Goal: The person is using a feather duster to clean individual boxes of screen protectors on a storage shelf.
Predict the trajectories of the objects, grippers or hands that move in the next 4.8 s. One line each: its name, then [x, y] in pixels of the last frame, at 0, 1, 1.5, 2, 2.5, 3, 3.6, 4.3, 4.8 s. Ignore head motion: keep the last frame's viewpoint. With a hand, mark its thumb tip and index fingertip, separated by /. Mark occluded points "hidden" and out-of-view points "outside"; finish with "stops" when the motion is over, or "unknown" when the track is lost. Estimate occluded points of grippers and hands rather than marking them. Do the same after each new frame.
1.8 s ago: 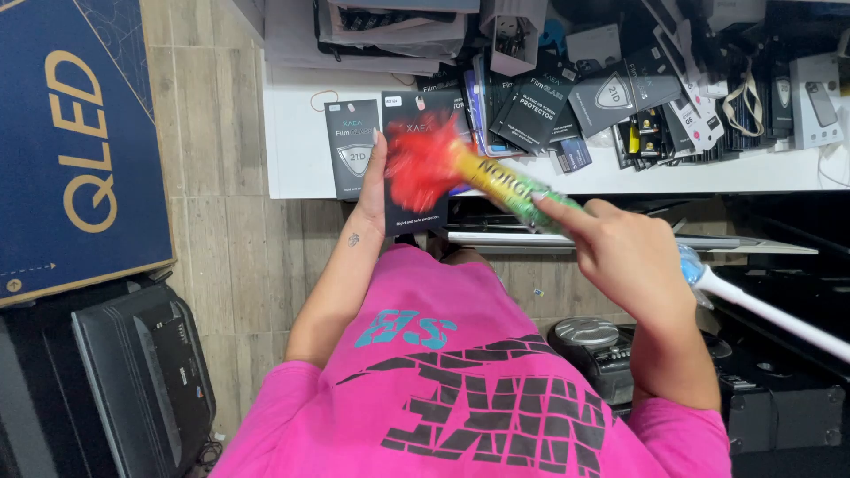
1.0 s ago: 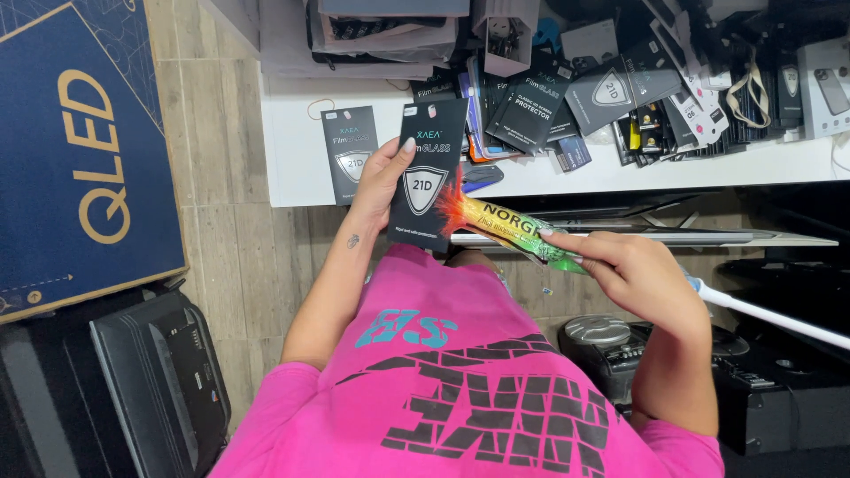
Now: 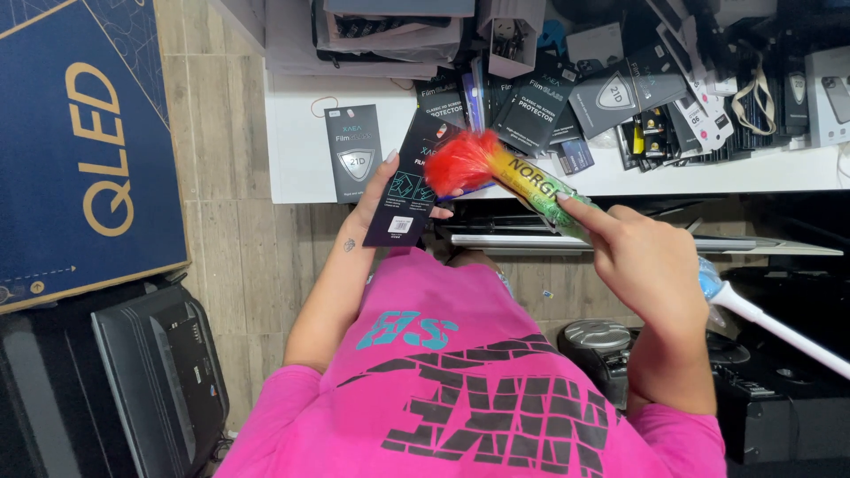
rainbow feather duster with white handle: [546, 191] [505, 204] [502, 218] [517, 218] [547, 206] [499, 225] [502, 235] [543, 181] [530, 185]
left hand: [396, 155]/[442, 151] [380, 151]/[440, 164] [380, 158]/[444, 152] [376, 147]/[431, 150] [380, 151]/[435, 145] [398, 148]/[452, 166] [383, 150]/[443, 149] [385, 148]/[441, 150] [392, 143]/[442, 140]
right hand: [595, 230]/[567, 199] [573, 238]/[531, 202] [566, 247]/[527, 216] [580, 255]/[543, 224] [597, 244]/[571, 215] [577, 259]/[527, 227] [567, 263]/[529, 236] [589, 230]/[562, 194] [579, 229]/[553, 193]

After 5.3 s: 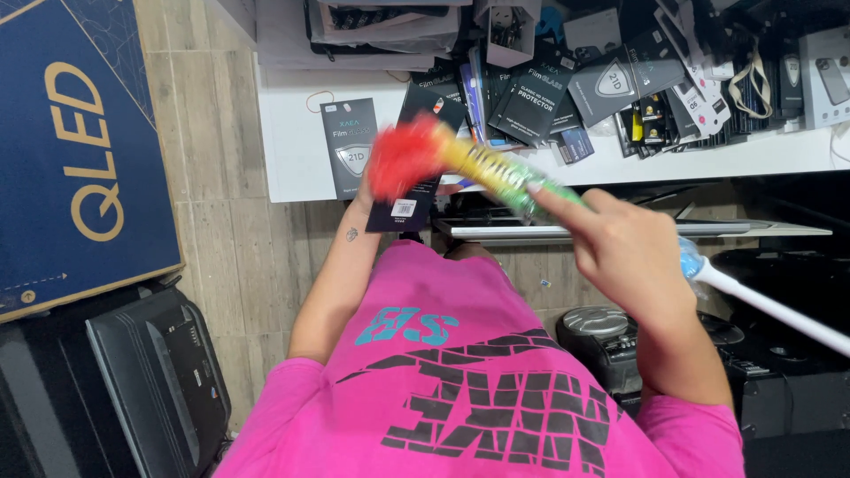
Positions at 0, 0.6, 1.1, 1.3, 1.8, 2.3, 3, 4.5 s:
rainbow feather duster with white handle: [511, 183] [501, 199] [521, 204] [509, 252] [602, 166] [600, 233] [651, 231] [688, 191]
black 21D screen protector box: [414, 159] [415, 156] [427, 140] [434, 142] [464, 151] [529, 144] [548, 157] [583, 177]
left hand: [386, 129]/[428, 131] [414, 128]/[453, 125] [397, 114]/[459, 117] [403, 109]/[467, 113] [433, 115]/[491, 109] [486, 117]/[557, 127] [499, 130]/[568, 119] [534, 137]/[584, 118]
right hand: [587, 234]/[539, 190] [564, 241]/[524, 218] [579, 242]/[544, 219] [571, 269]/[527, 254] [656, 211]/[625, 174] [679, 255]/[627, 233] [725, 269]/[685, 237] [747, 239]/[714, 202]

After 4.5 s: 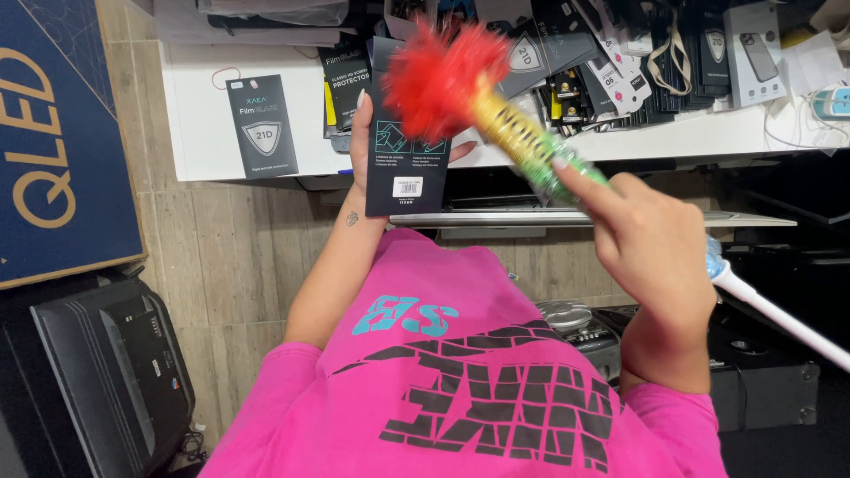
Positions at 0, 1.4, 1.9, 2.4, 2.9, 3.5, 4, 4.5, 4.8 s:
rainbow feather duster with white handle: [537, 153] [541, 240] [573, 238] [571, 229] [547, 238] [517, 236] [430, 214] [384, 221] [373, 220]
black 21D screen protector box: [409, 135] [456, 146] [497, 140] outside outside outside stops
left hand: [364, 95]/[432, 78] [446, 126]/[458, 105] [474, 121]/[468, 138] outside outside outside [300, 151]/[258, 141] [292, 148]/[242, 138] [278, 140]/[246, 135]
right hand: [597, 203]/[561, 164] [601, 274]/[560, 245] [611, 264]/[584, 237] [614, 261]/[587, 235] [586, 266]/[560, 242] [551, 250]/[525, 233] [475, 228]/[445, 212] [424, 237]/[399, 220] [414, 242]/[390, 223]

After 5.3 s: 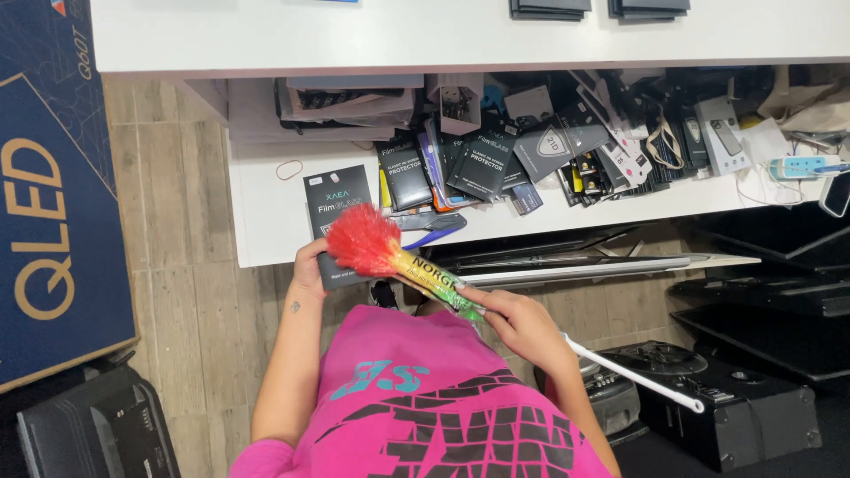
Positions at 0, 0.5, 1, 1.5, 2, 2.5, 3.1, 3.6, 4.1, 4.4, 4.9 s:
rainbow feather duster with white handle: [448, 288] [442, 306] [476, 259] [471, 261] [453, 284] [458, 276] [449, 274] [480, 251] [468, 255] [474, 265] [457, 296]
black 21D screen protector box: [340, 223] [362, 232] [373, 244] [379, 248] [385, 244] [378, 239] [381, 244] [373, 229] [376, 224] [373, 220] [360, 192]
left hand: [336, 245]/[342, 234] [332, 232]/[356, 220] [347, 231]/[390, 221] [358, 230]/[390, 219] [353, 236]/[383, 229] [340, 227]/[390, 214] [356, 231]/[386, 222] [338, 216]/[386, 200] [334, 207]/[382, 197] [333, 204]/[377, 191] [345, 199]/[376, 179]
right hand: [486, 310]/[458, 288] [489, 325]/[458, 305] [507, 299]/[487, 270] [510, 297]/[488, 270] [501, 306]/[474, 290] [504, 308]/[473, 289] [496, 304]/[466, 283] [524, 293]/[497, 270] [517, 294]/[487, 271] [515, 298]/[486, 275] [502, 320]/[473, 297]

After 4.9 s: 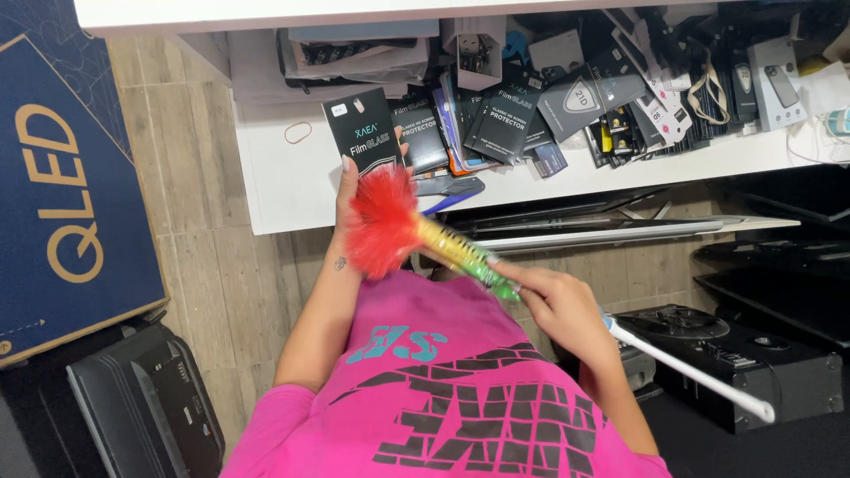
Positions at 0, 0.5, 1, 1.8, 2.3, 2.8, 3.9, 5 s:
rainbow feather duster with white handle: [474, 262] [476, 274] [476, 273] [482, 237] [519, 201] [501, 205] [486, 248] [486, 209]
black 21D screen protector box: [369, 153] [375, 154] [379, 158] [393, 178] [398, 188] [409, 198] [383, 168] [423, 200]
left hand: [354, 160]/[387, 137] [354, 152]/[386, 130] [358, 163]/[397, 140] [361, 173]/[389, 153] [364, 188]/[415, 163] [391, 187]/[416, 149] [368, 171]/[410, 143] [416, 197]/[434, 174]
right hand: [521, 287]/[491, 263] [523, 296]/[494, 274] [524, 290]/[491, 270] [531, 274]/[504, 251] [555, 246]/[533, 212] [543, 250]/[522, 218] [532, 284]/[507, 260] [467, 253]/[498, 194]

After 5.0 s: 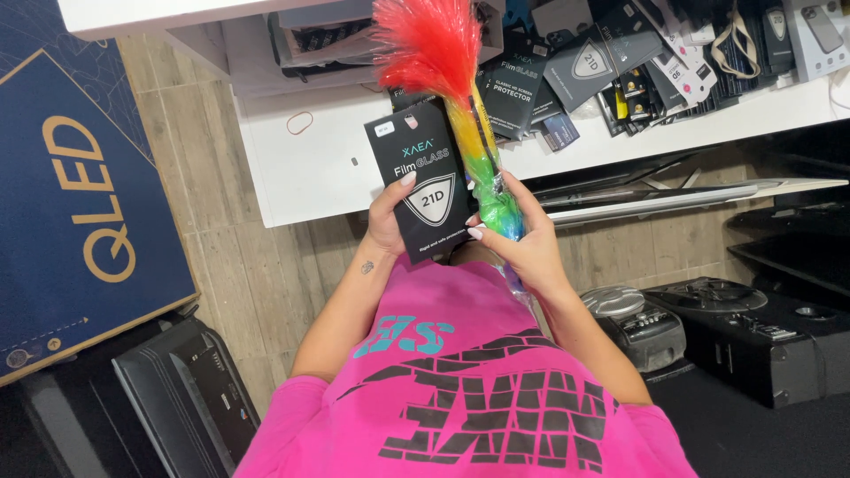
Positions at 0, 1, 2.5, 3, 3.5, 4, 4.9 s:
rainbow feather duster with white handle: [489, 189] [481, 186] [485, 188] [518, 182] [496, 201] [469, 257] [523, 218]
black 21D screen protector box: [425, 183] [450, 164] [404, 181] [401, 176] [387, 174] [373, 148] [357, 137]
left hand: [417, 181]/[435, 156] [466, 196]/[432, 150] [378, 172]/[417, 154] [370, 169]/[413, 151] [354, 164]/[394, 142] [347, 152]/[386, 131] [321, 135]/[376, 97]
right hand: [472, 235]/[501, 172] [453, 222]/[494, 160] [525, 229]/[507, 201] [547, 220]/[531, 186] [531, 236]/[513, 206] [515, 271]/[487, 255] [560, 258]/[539, 226]

